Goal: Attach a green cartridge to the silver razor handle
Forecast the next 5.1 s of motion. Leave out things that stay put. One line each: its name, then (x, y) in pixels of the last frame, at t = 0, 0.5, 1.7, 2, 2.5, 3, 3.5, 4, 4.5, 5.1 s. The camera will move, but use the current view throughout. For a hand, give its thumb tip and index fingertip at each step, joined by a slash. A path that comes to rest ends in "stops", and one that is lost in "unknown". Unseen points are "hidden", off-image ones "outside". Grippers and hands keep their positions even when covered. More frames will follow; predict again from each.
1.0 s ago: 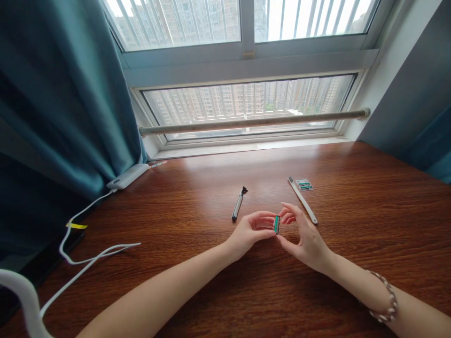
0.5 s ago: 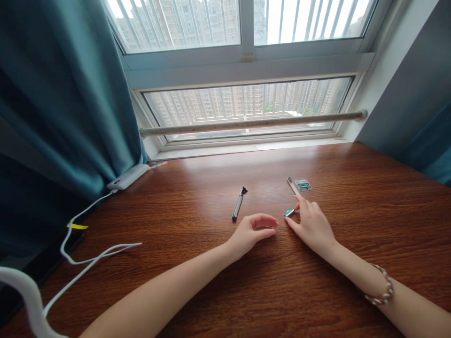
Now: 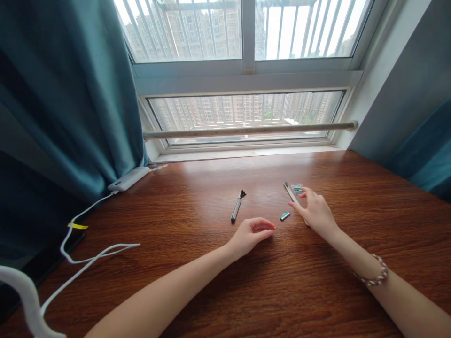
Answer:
green razor cartridge: (285, 216) (285, 216) (285, 214) (274, 218) (269, 227) (269, 226) (268, 225) (268, 225) (277, 214) (308, 192)
clear plastic cartridge case: (298, 190) (300, 187) (267, 214) (272, 221) (273, 224) (273, 224) (273, 224) (272, 223) (282, 214) (313, 194)
left hand: (274, 232)/(277, 229) (275, 233)/(278, 231) (267, 224)/(262, 209) (272, 235)/(267, 216) (276, 240)/(269, 222) (275, 240)/(269, 222) (276, 240)/(269, 222) (275, 237)/(268, 221) (282, 227)/(277, 208) (245, 201)/(238, 200)
right hand: (291, 202)/(299, 189) (298, 190)/(308, 177) (283, 217)/(286, 197) (278, 222)/(283, 196) (273, 236)/(276, 205) (273, 234)/(277, 204) (273, 233)/(276, 203) (273, 233)/(275, 204) (279, 221)/(284, 194) (306, 195)/(317, 178)

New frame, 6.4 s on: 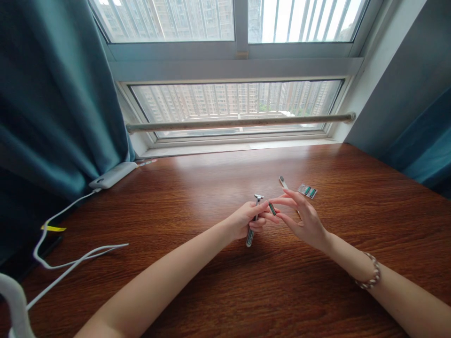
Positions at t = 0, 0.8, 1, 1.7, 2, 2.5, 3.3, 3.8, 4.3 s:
green razor cartridge: (272, 208) (274, 207) (274, 207) (273, 209) (273, 211) (278, 178) (278, 186) (279, 188) (280, 189)
silver razor handle: (254, 221) (256, 219) (256, 219) (255, 221) (254, 221) (250, 202) (269, 200) (270, 203) (270, 205)
left hand: (269, 202)/(277, 215) (278, 219)/(280, 199) (280, 218)/(281, 199) (276, 210)/(281, 219) (277, 211)/(281, 220) (267, 192)/(266, 199) (270, 193)/(277, 208) (273, 196)/(275, 212) (276, 198)/(276, 213)
right hand: (281, 214)/(285, 191) (276, 218)/(281, 190) (277, 217)/(283, 190) (275, 218)/(274, 201) (277, 217)/(273, 201) (280, 184)/(277, 172) (285, 194)/(272, 181) (285, 196)/(272, 182) (286, 198)/(272, 184)

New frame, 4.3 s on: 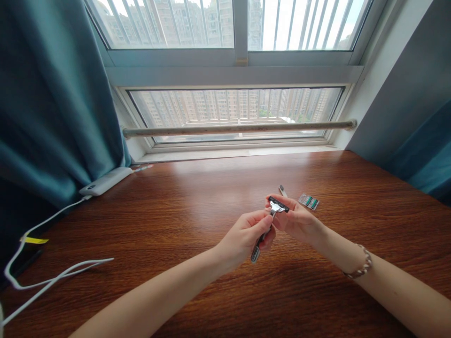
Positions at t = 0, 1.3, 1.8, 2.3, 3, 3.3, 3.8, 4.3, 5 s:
green razor cartridge: (279, 204) (280, 208) (280, 207) (278, 206) (275, 206) (269, 202) (257, 197) stops
silver razor handle: (264, 232) (263, 236) (265, 235) (264, 233) (261, 231) (258, 230) (252, 225) stops
clear plastic cartridge case: (309, 202) (309, 202) (309, 202) (309, 202) (309, 202) (309, 202) (309, 201) (368, 191) (378, 196)
left hand: (274, 216)/(274, 232) (275, 218)/(281, 234) (275, 221)/(280, 234) (276, 223)/(280, 232) (273, 221)/(271, 232) (266, 213)/(272, 223) (253, 204)/(262, 212) stops
right hand: (285, 214)/(270, 197) (289, 222)/(271, 204) (290, 217)/(272, 199) (287, 217)/(271, 199) (278, 219)/(274, 205) (280, 226)/(264, 197) (309, 209)/(316, 186) (364, 193)/(392, 182) (342, 191)/(346, 188)

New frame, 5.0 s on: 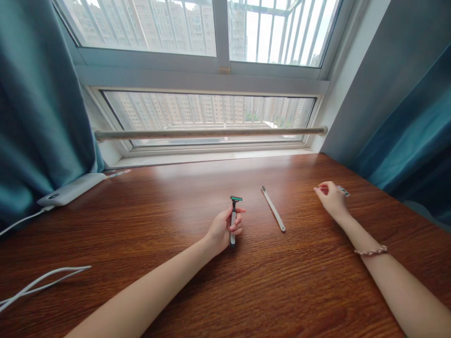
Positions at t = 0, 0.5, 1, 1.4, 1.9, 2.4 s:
green razor cartridge: (236, 199) (237, 199) (237, 199) (237, 200) (236, 201) (269, 189)
silver razor handle: (233, 224) (233, 225) (233, 225) (233, 225) (240, 227) (281, 209)
white toothbrush: (273, 209) (281, 204) (340, 200) (341, 200) (345, 207) (345, 207)
left hand: (235, 206)/(243, 211) (234, 207)/(244, 212) (235, 207)/(243, 212) (235, 207)/(239, 214) (237, 209)/(243, 213) (250, 220)/(257, 217)
right hand: (315, 190)/(318, 187) (286, 208)/(288, 211) (342, 204)/(345, 207) (341, 203)/(347, 205) (235, 244)/(242, 246) (283, 218)/(281, 214)

